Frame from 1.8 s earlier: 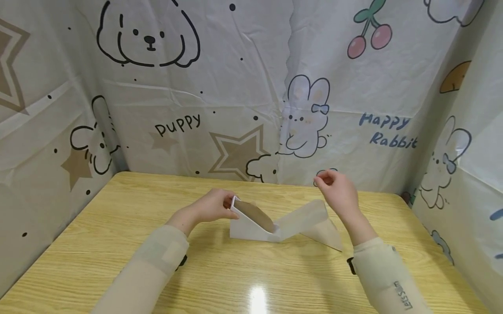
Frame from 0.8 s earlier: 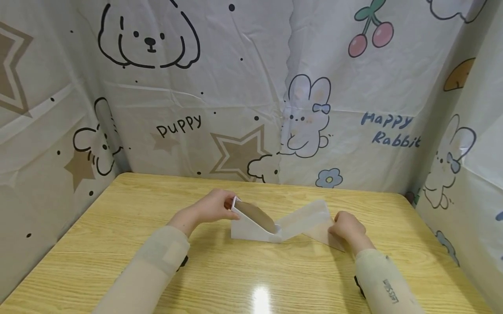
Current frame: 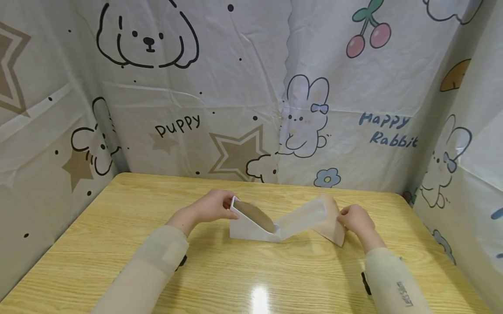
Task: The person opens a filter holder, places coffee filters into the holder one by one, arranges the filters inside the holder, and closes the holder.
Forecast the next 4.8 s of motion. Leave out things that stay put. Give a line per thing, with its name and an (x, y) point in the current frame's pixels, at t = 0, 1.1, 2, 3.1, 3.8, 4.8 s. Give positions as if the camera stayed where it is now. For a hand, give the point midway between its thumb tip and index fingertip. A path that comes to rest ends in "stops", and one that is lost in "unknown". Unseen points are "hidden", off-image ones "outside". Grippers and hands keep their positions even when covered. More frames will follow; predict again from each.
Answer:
brown paper coffee filter: (329, 222) (331, 194) (324, 177) (277, 188) (263, 201) (255, 212)
right hand: (332, 214) (338, 192) (331, 176) (287, 187) (273, 197) (262, 210)

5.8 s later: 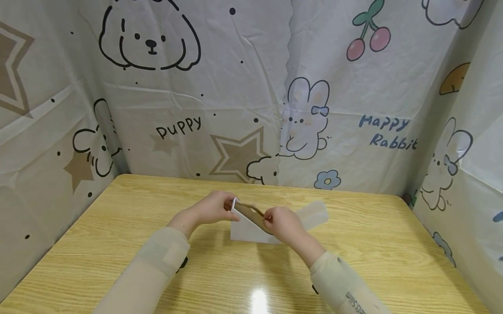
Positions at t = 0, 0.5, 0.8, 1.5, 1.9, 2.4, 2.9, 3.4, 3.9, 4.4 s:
right hand: (259, 220) (269, 209) (296, 197) (300, 203) (289, 199) (281, 198) (275, 198) (268, 196) (262, 198) (259, 199)

